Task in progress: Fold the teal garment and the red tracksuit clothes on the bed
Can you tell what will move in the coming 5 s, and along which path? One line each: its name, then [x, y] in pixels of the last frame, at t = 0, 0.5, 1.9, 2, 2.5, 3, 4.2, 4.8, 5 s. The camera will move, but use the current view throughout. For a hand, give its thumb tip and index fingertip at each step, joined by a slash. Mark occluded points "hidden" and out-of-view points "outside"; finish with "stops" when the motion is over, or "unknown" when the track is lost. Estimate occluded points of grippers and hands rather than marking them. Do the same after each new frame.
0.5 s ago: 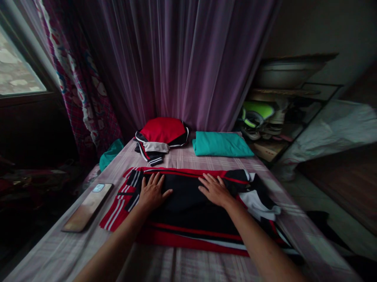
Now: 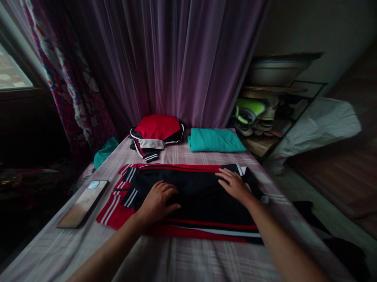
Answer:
left hand: [178, 203]/[178, 193] [171, 170]/[172, 169] [136, 164]/[134, 162] [135, 166]/[135, 160] [182, 206]/[187, 193] [181, 192]/[184, 189] [208, 225]/[210, 205] [158, 176]/[153, 167] [159, 177]/[153, 168]
right hand: [219, 180]/[213, 175] [215, 166]/[210, 164] [225, 166]/[223, 167] [223, 165]/[220, 162] [204, 174]/[202, 175] [206, 197]/[202, 197] [215, 177]/[216, 169] unknown

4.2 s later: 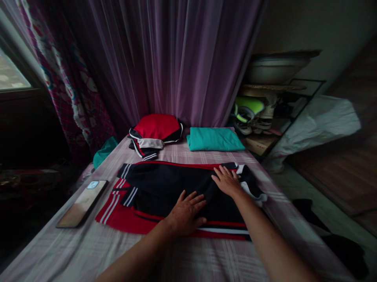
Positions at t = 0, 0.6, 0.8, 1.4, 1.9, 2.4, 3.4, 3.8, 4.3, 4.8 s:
left hand: [206, 224]/[209, 204] [156, 176]/[151, 167] [158, 177]/[152, 167] [158, 178]/[153, 168] [154, 183]/[149, 172] [143, 194]/[148, 187] [156, 176]/[157, 169] [148, 166]/[146, 164] [142, 167]/[137, 168] [144, 180]/[142, 172]

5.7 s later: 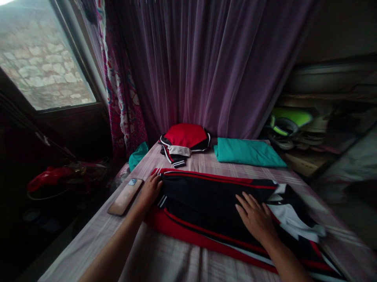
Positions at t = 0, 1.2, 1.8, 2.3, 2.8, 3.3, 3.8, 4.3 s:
red and navy tracksuit jacket: [212, 213] [214, 211] [212, 208] [209, 207] [205, 205] [207, 206] [221, 209] [234, 212]
left hand: [160, 182]/[160, 176] [156, 186]/[155, 179] [148, 199]/[146, 197] [148, 204]/[142, 212] [150, 206]/[144, 209] unknown
right hand: [238, 206]/[235, 196] [241, 205]/[235, 197] [176, 171]/[172, 167] [160, 173]/[160, 170] [161, 170]/[162, 170] [162, 175]/[161, 172] [196, 163]/[196, 161] [237, 179]/[226, 175]

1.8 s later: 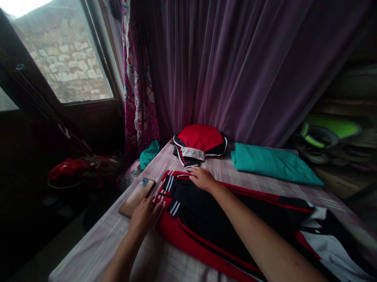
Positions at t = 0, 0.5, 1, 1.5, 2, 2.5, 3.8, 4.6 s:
red and navy tracksuit jacket: [230, 223] [227, 222] [223, 219] [224, 220] [246, 229] [258, 233] [248, 228] [226, 217]
left hand: [160, 202]/[157, 198] [159, 208]/[152, 215] [161, 211]/[155, 212] unknown
right hand: [190, 176]/[186, 170] [172, 175]/[172, 172] [174, 173]/[175, 172] [175, 177]/[174, 174] [215, 170]/[214, 167] [260, 193]/[246, 187] [276, 176]/[274, 173] [269, 216]/[271, 207]

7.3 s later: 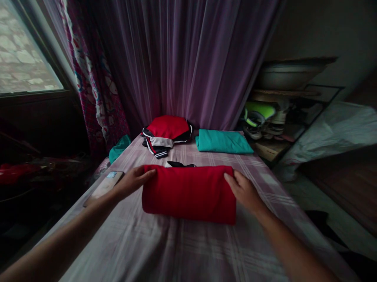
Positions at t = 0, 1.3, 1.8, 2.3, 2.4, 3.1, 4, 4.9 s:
red and navy tracksuit jacket: [188, 193] [189, 187] [189, 188] [193, 189] [193, 189] [192, 187] [189, 181] [222, 138]
left hand: [158, 170]/[156, 173] [174, 174]/[174, 166] [174, 174]/[173, 167] [175, 175]/[174, 167] [175, 175]/[174, 167] [166, 175]/[164, 168] [171, 170]/[167, 167] [191, 156]/[188, 153]
right hand: [224, 174]/[221, 176] [207, 183]/[208, 174] unknown

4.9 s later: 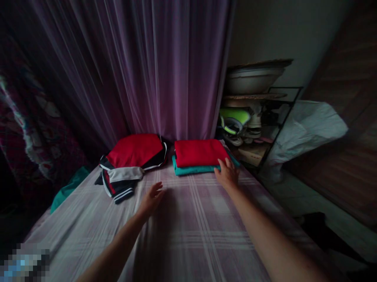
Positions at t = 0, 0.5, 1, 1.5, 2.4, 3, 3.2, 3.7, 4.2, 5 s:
gold smartphone: [21, 270] [21, 270] [21, 270] outside outside outside [21, 281] outside outside outside
left hand: [166, 190]/[162, 184] [120, 231]/[126, 225] [110, 246]/[121, 237] outside outside/[19, 261] outside/[42, 254] outside/[39, 251] outside/[23, 268] outside/[19, 280] [109, 210]/[109, 197]
right hand: [216, 167]/[218, 159] [193, 198]/[191, 192] [199, 229]/[197, 220] [200, 235]/[196, 227] stops

